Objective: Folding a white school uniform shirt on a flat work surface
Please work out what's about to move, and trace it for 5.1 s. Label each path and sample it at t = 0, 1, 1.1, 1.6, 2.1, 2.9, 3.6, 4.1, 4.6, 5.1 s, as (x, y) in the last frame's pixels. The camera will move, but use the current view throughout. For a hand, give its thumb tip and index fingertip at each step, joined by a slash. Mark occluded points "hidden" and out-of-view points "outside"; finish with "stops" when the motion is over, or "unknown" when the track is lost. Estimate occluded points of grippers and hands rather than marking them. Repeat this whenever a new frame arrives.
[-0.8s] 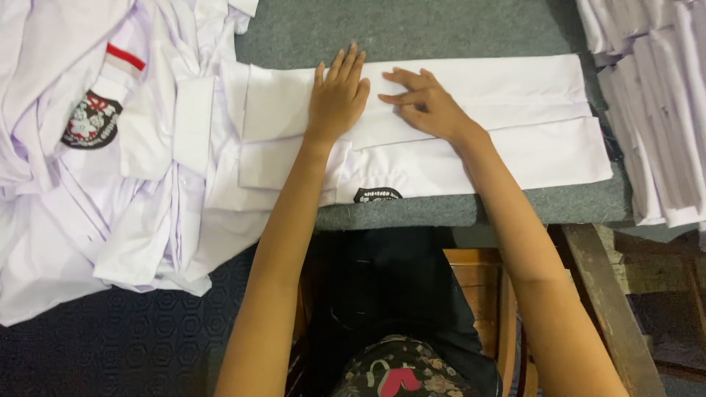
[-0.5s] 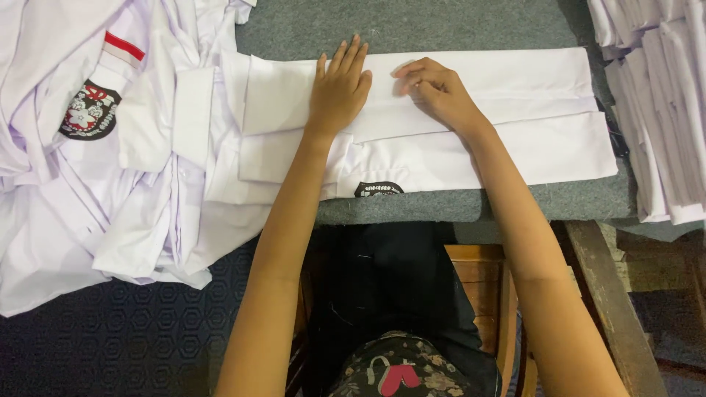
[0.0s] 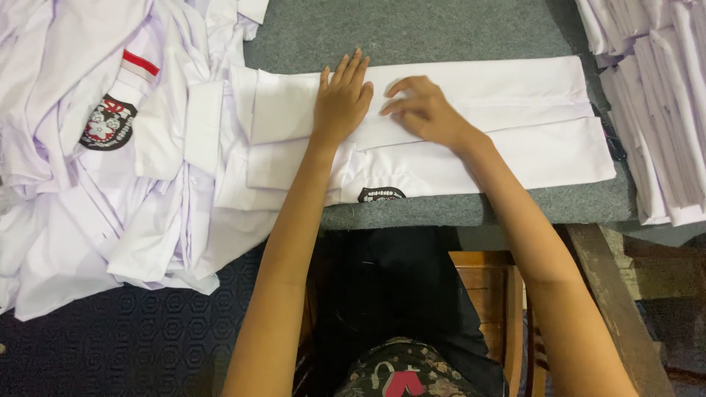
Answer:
white school uniform shirt: (419, 131) (415, 132) (414, 130) (416, 131) (414, 130) (410, 131) (403, 128) (403, 128) (408, 128) (407, 135)
left hand: (367, 85)/(367, 57) (364, 83)/(366, 58) (364, 82)/(365, 58) (365, 82)/(367, 57) (365, 83)/(366, 58) (360, 82)/(364, 57) (360, 82)/(363, 57) (362, 82)/(364, 56) (378, 92)/(383, 65) (419, 180)/(423, 145)
right hand: (398, 113)/(383, 113) (516, 119)/(508, 102) (484, 122)/(470, 110) (364, 124)/(365, 121) (366, 144)/(368, 146) (356, 176)/(351, 163) (372, 205)/(374, 193) (512, 163)/(520, 133) (438, 190)/(430, 160) (558, 164)/(570, 144)

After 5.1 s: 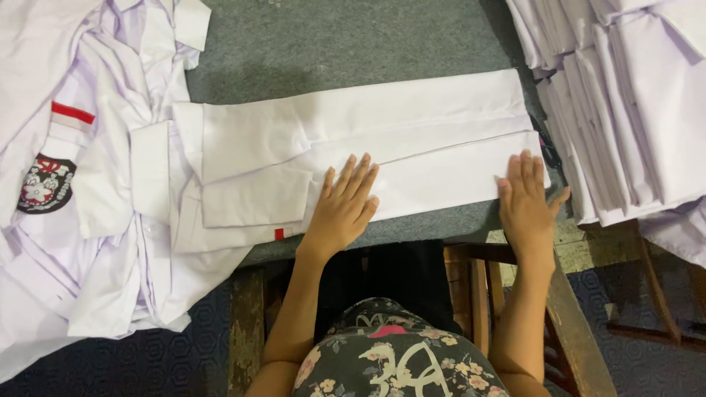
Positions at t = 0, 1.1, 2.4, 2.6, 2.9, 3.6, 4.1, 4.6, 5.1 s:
left hand: (377, 202)/(377, 168) (370, 98)/(366, 69) (370, 99)/(362, 67) (325, 113)/(310, 76) (248, 137)/(234, 112) (241, 140)/(230, 113) (242, 139)/(231, 112) (248, 139)/(233, 111) (377, 118)/(367, 86)
right hand: (501, 179)/(512, 156) (500, 81)/(521, 59) (375, 105)/(381, 76) (375, 105)/(381, 76) (373, 105)/(381, 80) (272, 273)/(256, 235) (348, 206)/(335, 177) (507, 155)/(510, 129) (375, 116)/(369, 89)

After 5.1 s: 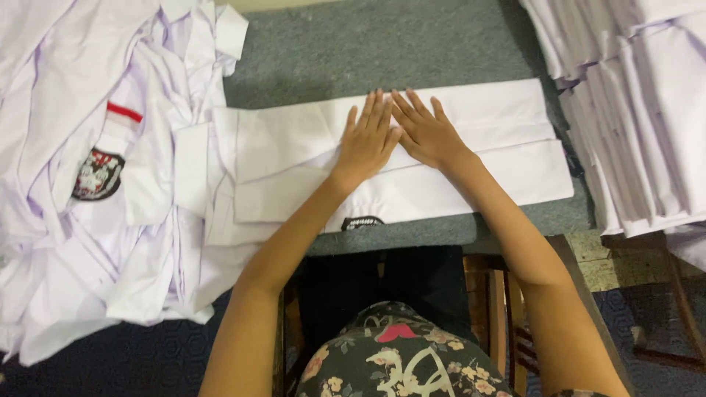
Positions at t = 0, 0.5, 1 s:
right hand: (398, 127)/(392, 101) (491, 107)/(496, 84) (465, 198)/(464, 171)

